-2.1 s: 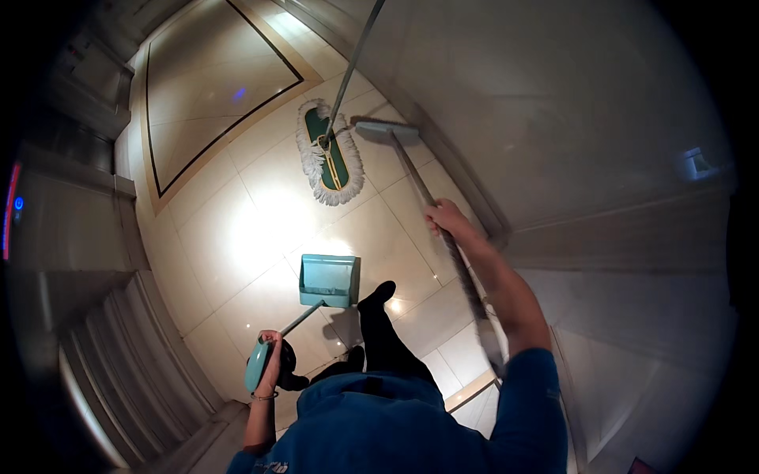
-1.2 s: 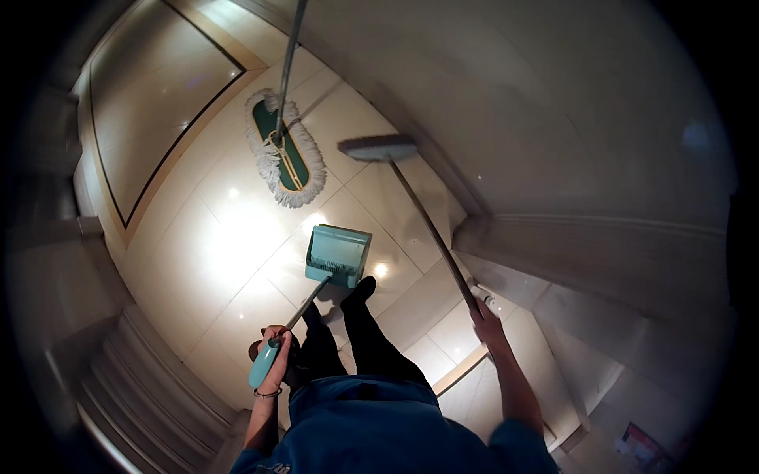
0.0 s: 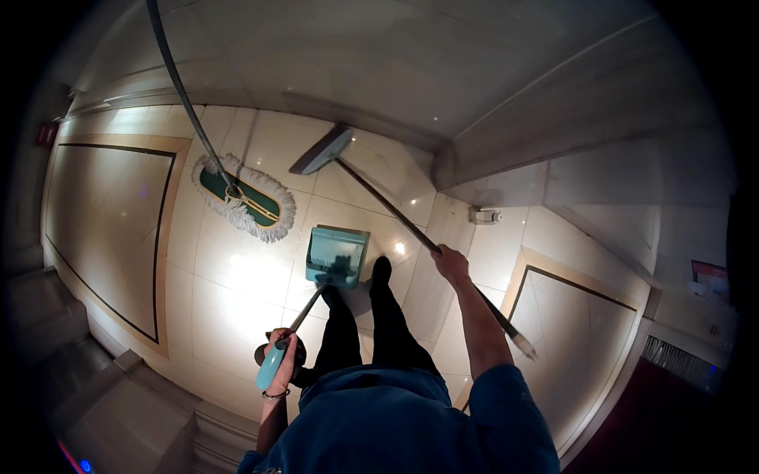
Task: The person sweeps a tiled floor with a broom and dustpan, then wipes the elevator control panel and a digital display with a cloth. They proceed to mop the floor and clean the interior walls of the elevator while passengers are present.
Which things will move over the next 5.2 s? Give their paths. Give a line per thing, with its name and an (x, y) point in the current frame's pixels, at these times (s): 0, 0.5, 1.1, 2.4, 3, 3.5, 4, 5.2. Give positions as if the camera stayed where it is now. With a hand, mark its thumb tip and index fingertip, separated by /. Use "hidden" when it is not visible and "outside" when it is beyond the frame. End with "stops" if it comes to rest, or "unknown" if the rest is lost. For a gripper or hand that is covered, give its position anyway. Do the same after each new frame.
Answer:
long-handled broom: (324, 152) (402, 168) (408, 155) (417, 155) (411, 156) (361, 148) (291, 165) (353, 184)
teal long-handled dustpan: (336, 257) (347, 260) (351, 260) (343, 263) (338, 267) (324, 265) (308, 260) (302, 254)
dark brown cloth: (269, 353) (273, 348) (276, 345) (273, 338) (273, 342) (275, 348) (281, 358) (311, 355)
left hand: (294, 337)/(292, 334) (304, 333)/(300, 330) (314, 333)/(309, 328) (315, 328)/(310, 324) (314, 328)/(309, 326) (318, 334)/(312, 331) (312, 336)/(306, 335) (289, 340)/(291, 341)
right hand: (433, 251)/(439, 252) (457, 325)/(456, 326) (456, 316)/(451, 320) (456, 291)/(453, 295) (454, 294)/(452, 297) (473, 303)/(475, 299) (431, 186)/(436, 181) (513, 169)/(520, 162)

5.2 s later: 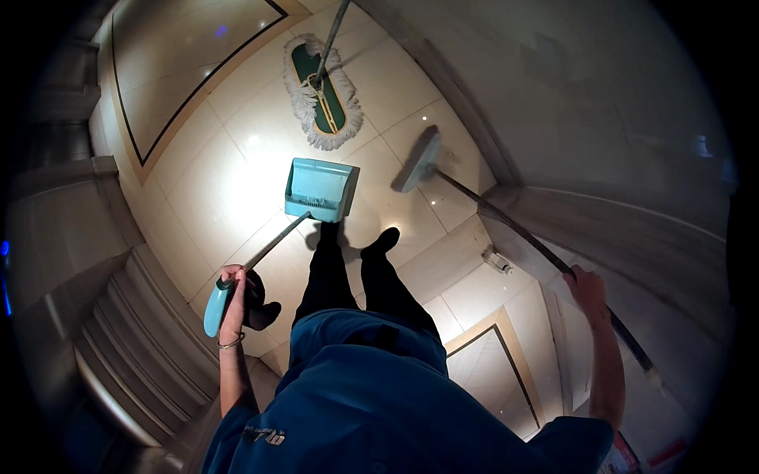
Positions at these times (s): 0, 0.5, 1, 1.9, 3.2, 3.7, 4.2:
long-handled broom: (419, 161) (384, 187) (461, 169) (474, 324) (493, 164) (495, 221) (446, 207)
teal long-handled dustpan: (320, 191) (331, 172) (365, 202) (395, 193) (396, 157) (393, 161) (406, 165)
dark brown cloth: (256, 302) (259, 299) (257, 294) (248, 122) (285, 100) (290, 98) (328, 99)
left hand: (243, 271)/(245, 273) (242, 265)/(245, 267) (252, 256)/(251, 259) (302, 178)/(300, 171) (336, 159)/(333, 153) (340, 158)/(342, 155) (385, 174)/(384, 165)
right hand: (566, 275)/(574, 274) (542, 231)/(550, 224) (574, 365)/(584, 364) (345, 383)/(341, 379) (365, 305)/(368, 310) (305, 361)/(307, 353) (259, 324)/(267, 325)

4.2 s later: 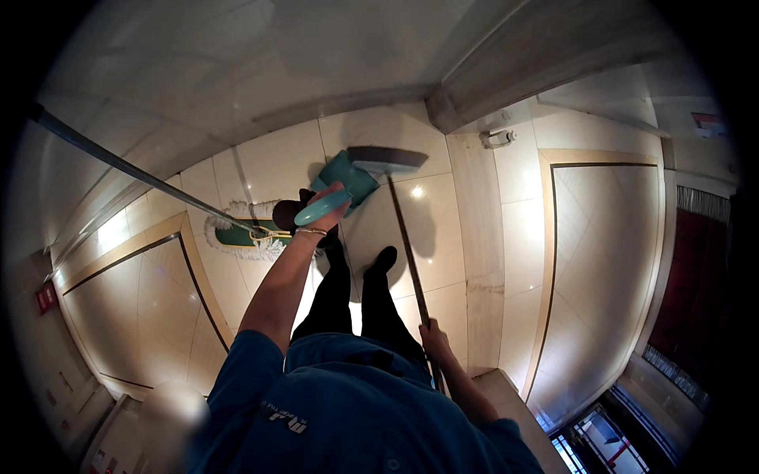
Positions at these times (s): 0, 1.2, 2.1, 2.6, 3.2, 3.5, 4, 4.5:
long-handled broom: (388, 160) (398, 191) (476, 210) (459, 192) (423, 154) (372, 193) (368, 117) (358, 197)
teal long-handled dustpan: (346, 180) (337, 184) (349, 195) (357, 205) (350, 203) (338, 199) (334, 204) (329, 205)
dark brown cloth: (288, 214) (283, 227) (307, 252) (293, 243) (291, 254) (301, 250) (306, 273) (320, 261)
left hand: (348, 195)/(342, 194) (341, 194)/(331, 198) (315, 212)/(310, 212) (351, 229)/(345, 229) (339, 230)/(339, 233) (352, 223)/(351, 228) (346, 232)/(341, 234) (361, 222)/(360, 222)
right hand: (422, 325)/(427, 321) (456, 408)/(465, 394) (475, 368)/(471, 368) (446, 328)/(446, 332) (457, 309)/(455, 313) (434, 352)/(435, 353) (440, 249)/(443, 251) (462, 352)/(462, 350)

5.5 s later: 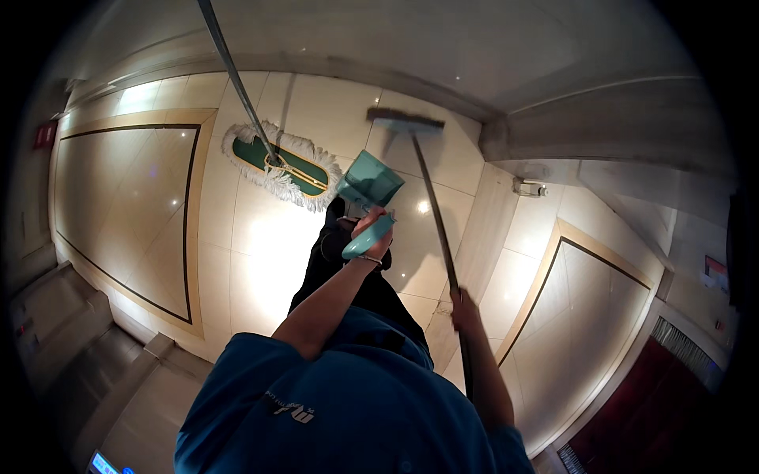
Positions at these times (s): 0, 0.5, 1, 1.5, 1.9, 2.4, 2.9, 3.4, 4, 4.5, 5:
long-handled broom: (407, 122) (391, 183) (437, 155) (411, 183) (420, 195) (455, 205) (511, 261) (458, 245) (423, 103) (429, 167) (460, 133)
teal long-handled dustpan: (370, 182) (359, 195) (384, 174) (389, 154) (391, 152) (380, 139) (380, 138) (366, 177) (353, 186) (337, 192) (372, 212)
dark brown cloth: (337, 241) (331, 241) (325, 230) (358, 230) (361, 225) (313, 193) (276, 191) (269, 244) (255, 244) (243, 241) (295, 296)
left hand: (392, 213)/(385, 214) (382, 215)/(374, 216) (377, 200)/(370, 203) (363, 188)/(359, 187) (360, 180)/(355, 182) (300, 144)/(304, 152) (280, 146)/(280, 156) (281, 211)/(280, 212) (279, 244)/(276, 241) (278, 246)/(275, 241) (301, 277)/(298, 273)
right hand: (453, 291)/(454, 291) (451, 348)/(452, 351) (437, 378)/(447, 365) (391, 393)/(401, 382) (382, 394)/(391, 385) (404, 382)/(407, 377) (452, 372)/(445, 374) (406, 373)/(395, 372) (434, 238)/(432, 249) (425, 343)/(427, 340) (475, 266)/(472, 272)

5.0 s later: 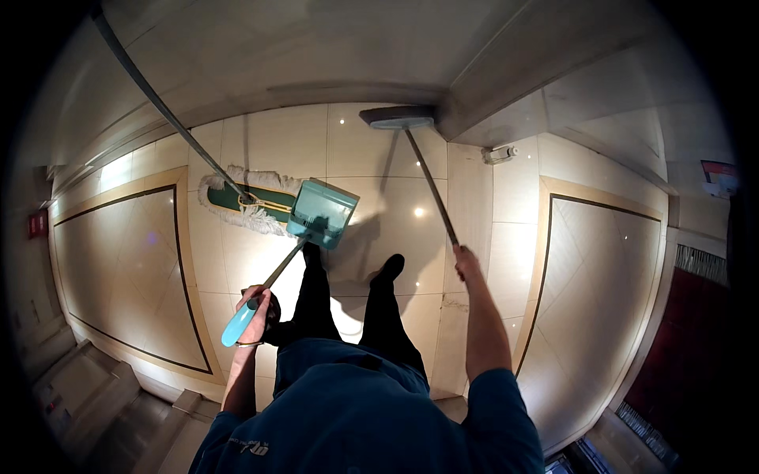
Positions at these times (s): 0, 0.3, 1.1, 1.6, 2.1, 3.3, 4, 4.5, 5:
long-handled broom: (400, 118) (415, 169) (395, 124) (396, 140) (393, 119) (400, 176) (417, 190) (460, 179) (357, 220)
teal long-handled dustpan: (323, 214) (340, 225) (349, 244) (342, 238) (342, 241) (343, 251) (363, 245) (363, 252) (351, 246)
dark brown cloth: (268, 312) (299, 328) (298, 334) (296, 331) (294, 331) (292, 330) (297, 320) (301, 301) (304, 292)
left hand: (269, 292)/(267, 289) (294, 307)/(291, 304) (328, 320)/(325, 320) (330, 319)/(326, 318) (329, 321)/(325, 320) (330, 318)/(327, 316) (336, 311)/(332, 309) (347, 290)/(341, 290) (348, 278)/(344, 280)
right hand: (456, 245)/(456, 252) (472, 321)/(470, 322) (480, 269)/(475, 274) (470, 273)/(467, 278) (454, 241)/(452, 248) (512, 324)/(512, 324) (484, 344)/(482, 346) (471, 321)/(469, 328) (464, 388)/(455, 398)

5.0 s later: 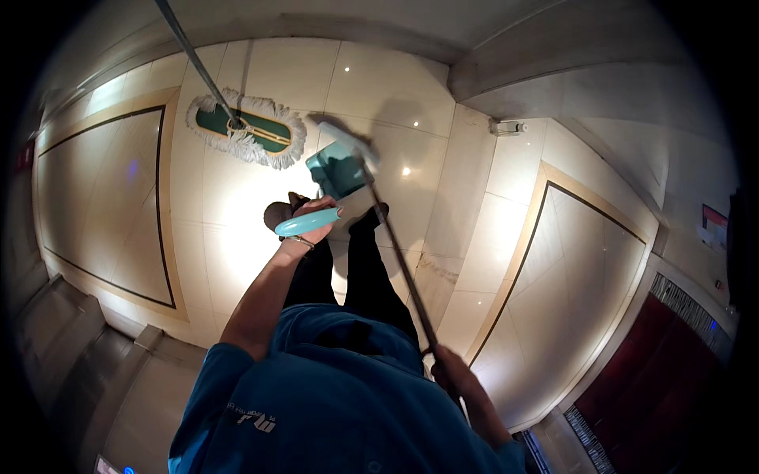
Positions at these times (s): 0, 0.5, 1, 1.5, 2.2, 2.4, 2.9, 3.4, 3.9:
long-handled broom: (350, 145) (381, 122) (388, 109) (524, 233) (523, 280) (502, 230) (546, 180) (518, 181) (478, 108)
teal long-handled dustpan: (338, 171) (321, 178) (325, 178) (358, 170) (444, 176) (446, 172) (434, 145) (420, 94) (411, 73)
dark brown cloth: (280, 214) (262, 241) (263, 237) (304, 246) (415, 149) (431, 145) (401, 88) (398, 27) (389, 12)
left hand: (330, 204)/(325, 207) (308, 225)/(310, 225) (310, 224)/(309, 226) (324, 212)/(319, 208) (440, 196)/(435, 189) (452, 196)/(449, 191) (442, 141)/(438, 135) (439, 61)/(437, 56) (441, 32)/(437, 29)
right hand: (440, 344)/(428, 354) (423, 288)/(430, 297) (456, 310)/(448, 317) (502, 326)/(490, 332) (465, 344)/(448, 346) (434, 350)/(416, 353) (482, 304)/(477, 306) (493, 347)/(503, 348) (588, 187)/(588, 193)

